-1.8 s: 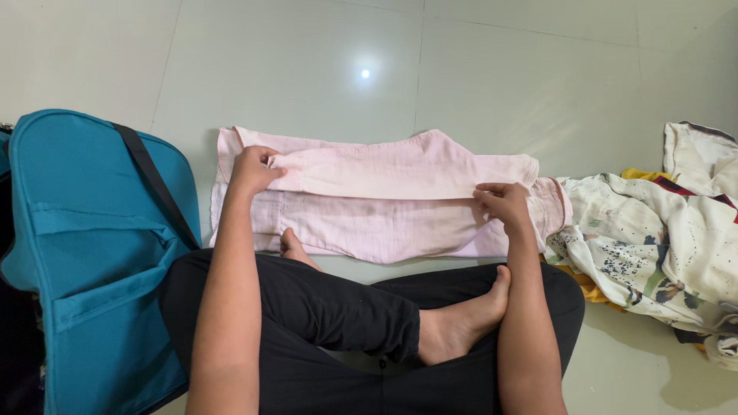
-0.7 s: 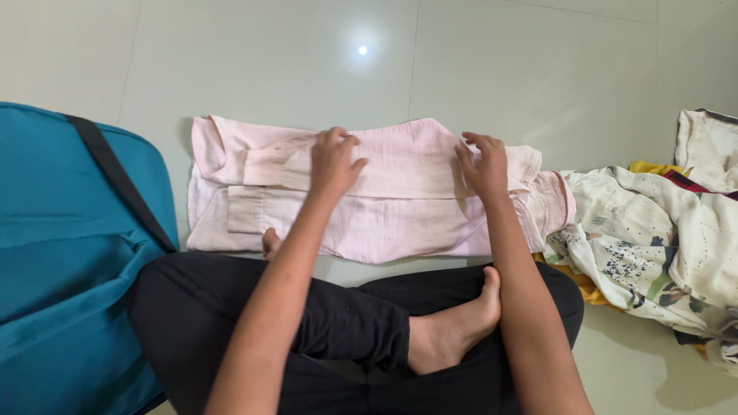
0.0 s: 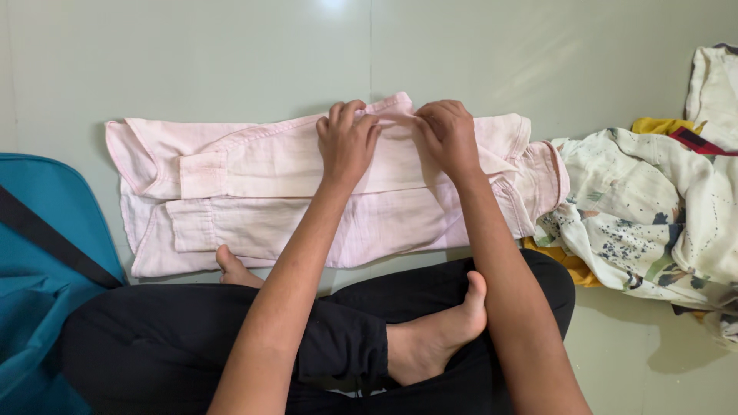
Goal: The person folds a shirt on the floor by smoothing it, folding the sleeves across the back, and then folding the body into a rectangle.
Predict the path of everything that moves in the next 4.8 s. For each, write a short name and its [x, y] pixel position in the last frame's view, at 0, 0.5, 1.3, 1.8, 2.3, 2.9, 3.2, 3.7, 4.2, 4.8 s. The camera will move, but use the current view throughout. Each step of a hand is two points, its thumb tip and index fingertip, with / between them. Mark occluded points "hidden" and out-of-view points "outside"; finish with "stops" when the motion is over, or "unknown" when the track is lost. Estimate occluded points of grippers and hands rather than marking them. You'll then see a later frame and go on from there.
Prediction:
pale pink button-up shirt: [357, 190] [361, 193] [364, 195] [366, 195] [343, 194] [334, 192] [331, 193] [341, 194] [339, 190] [373, 144]
left hand: [379, 131]/[373, 120] [393, 127]/[388, 120] [379, 126]/[373, 128] [382, 134]/[383, 125] [429, 174]/[416, 131] [399, 136]/[394, 122] [402, 135]/[391, 139] [405, 148]/[405, 134] [422, 181]/[416, 129] [370, 151]/[354, 106]
right hand: [418, 122]/[419, 115] [420, 120]/[418, 116] [419, 129]/[420, 121] [421, 127]/[423, 125] [421, 123]/[419, 113] [428, 123]/[425, 115] [426, 127]/[429, 130] [428, 128]/[438, 125] [411, 171]/[427, 135] [426, 110]/[449, 73]

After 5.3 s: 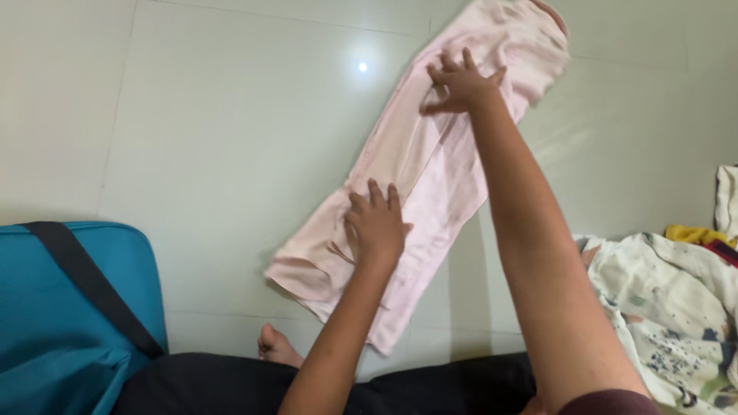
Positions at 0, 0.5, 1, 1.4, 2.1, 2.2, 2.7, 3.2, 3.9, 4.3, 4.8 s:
pale pink button-up shirt: [421, 167] [419, 164] [438, 172] [431, 208] [428, 183] [434, 187] [430, 185] [433, 213] [444, 260] [432, 239] [424, 213]
left hand: [408, 229]/[389, 186] [417, 225]/[406, 194] [423, 225]/[417, 192] [401, 274]/[375, 238] [366, 272]/[349, 264] [366, 267]/[348, 261] [385, 273]/[360, 262] [372, 287]/[367, 274] [379, 296]/[404, 290] [368, 279]/[346, 244] [354, 289]/[328, 253]
right hand: [420, 110]/[429, 70] [405, 122]/[394, 76] [491, 310]/[502, 267] [485, 310]/[479, 297] [506, 280]/[499, 266] [498, 270]/[517, 249] [435, 282]/[461, 274] [452, 321]/[456, 300] [519, 301]/[492, 291] [518, 290]/[499, 270] [467, 280]/[482, 264]

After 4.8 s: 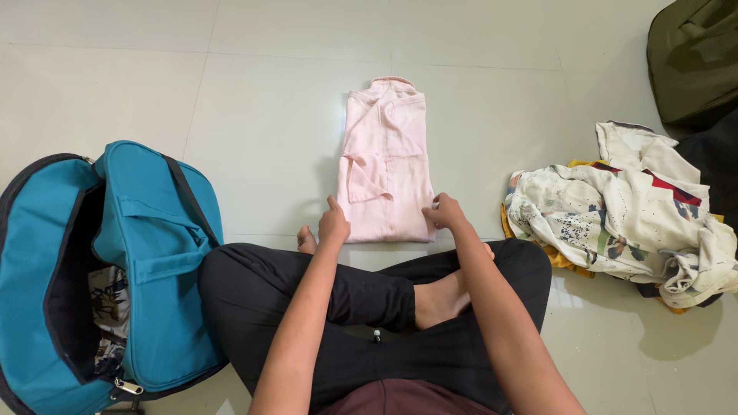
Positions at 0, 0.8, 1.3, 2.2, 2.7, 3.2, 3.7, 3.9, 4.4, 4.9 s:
pale pink button-up shirt: [386, 165] [379, 179] [380, 180] [379, 183] [381, 188] [374, 188] [376, 183] [375, 181] [378, 183] [372, 180]
left hand: [349, 222]/[329, 198] [355, 208]/[338, 189] [352, 198]/[347, 182] [344, 188]/[343, 178] [356, 196]/[358, 177] [387, 221]/[380, 197] [393, 241]/[364, 206] [393, 242]/[364, 205] [387, 240]/[365, 207] [382, 256]/[364, 222]
right hand: [425, 211]/[436, 203] [423, 205]/[429, 203] [421, 206]/[427, 203] [418, 208]/[424, 205] [412, 208]/[412, 195] [380, 224]/[382, 201] [387, 211]/[399, 190] [386, 210]/[398, 188] [379, 220]/[386, 203] [372, 224]/[373, 210]

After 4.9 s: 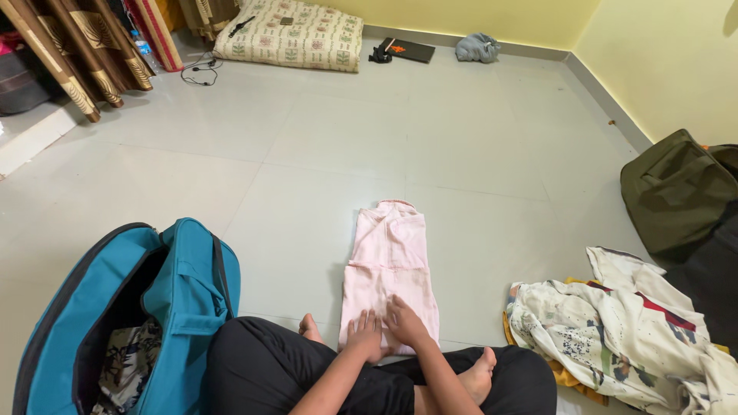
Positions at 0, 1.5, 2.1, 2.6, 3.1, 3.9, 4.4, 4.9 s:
pale pink button-up shirt: [389, 274] [394, 275] [387, 276] [386, 302] [389, 290] stops
left hand: [391, 352]/[377, 315] [376, 298]/[368, 301] [360, 317]/[343, 283] [339, 310]/[350, 312] [358, 272]/[354, 280] [349, 272]/[345, 278] [353, 273]/[348, 278] [357, 283]/[349, 284]
right hand: [385, 318]/[387, 304] [415, 312]/[435, 297] [419, 323]/[420, 310] [444, 357]/[439, 316] [423, 274]/[424, 277] [425, 282]/[426, 278] [431, 283]/[432, 280] [424, 287]/[428, 286]

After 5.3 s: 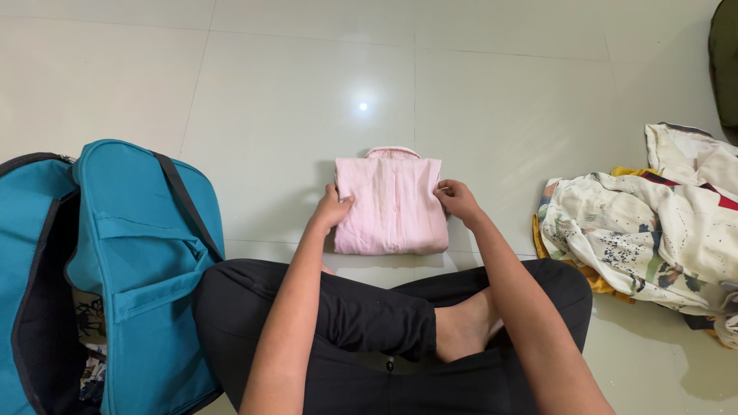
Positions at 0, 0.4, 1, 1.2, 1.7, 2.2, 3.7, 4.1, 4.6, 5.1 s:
left hand: [352, 198]/[336, 188] [375, 209]/[362, 179] [393, 211]/[385, 183] [389, 207]/[375, 180] [369, 204]/[349, 178] [365, 202]/[349, 187] [371, 233]/[346, 198] [382, 220]/[367, 203] [390, 205]/[382, 205] [398, 203]/[387, 204]
right hand: [435, 193]/[435, 193] [446, 188]/[452, 180] [399, 197]/[409, 169] [409, 193]/[422, 166] [377, 273]/[370, 234] [387, 242]/[379, 222] [414, 241]/[407, 249] [446, 190]/[447, 197] [438, 204]/[445, 193] [439, 191]/[447, 185]

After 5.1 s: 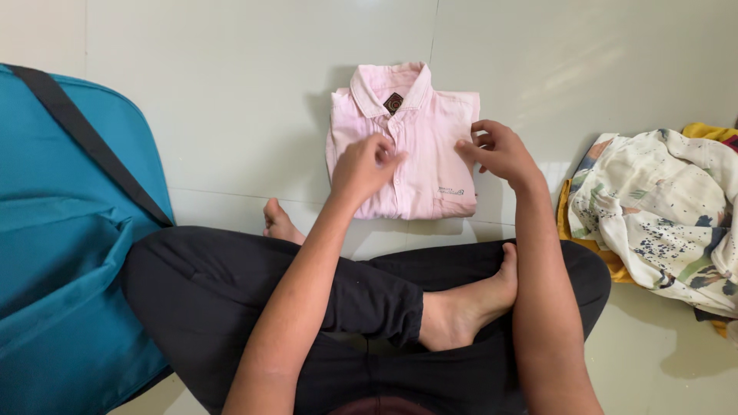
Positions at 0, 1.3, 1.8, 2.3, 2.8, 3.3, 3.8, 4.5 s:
pale pink button-up shirt: [404, 148] [404, 158] [405, 158] [402, 157] [402, 155] [402, 152] [408, 149] [408, 167]
left hand: [402, 157]/[386, 155] [357, 108]/[351, 98] [359, 98]/[352, 100] [364, 116]/[327, 99] [360, 117]/[345, 129] [359, 114]/[337, 137] [363, 140]/[340, 140] [347, 182]/[334, 181]
right hand: [459, 144]/[470, 132] [463, 136]/[476, 103] [461, 135]/[468, 112] [465, 137]/[485, 111] [462, 136]/[464, 124] [465, 134]/[466, 136] [495, 133]/[488, 136] [471, 190]/[484, 169]

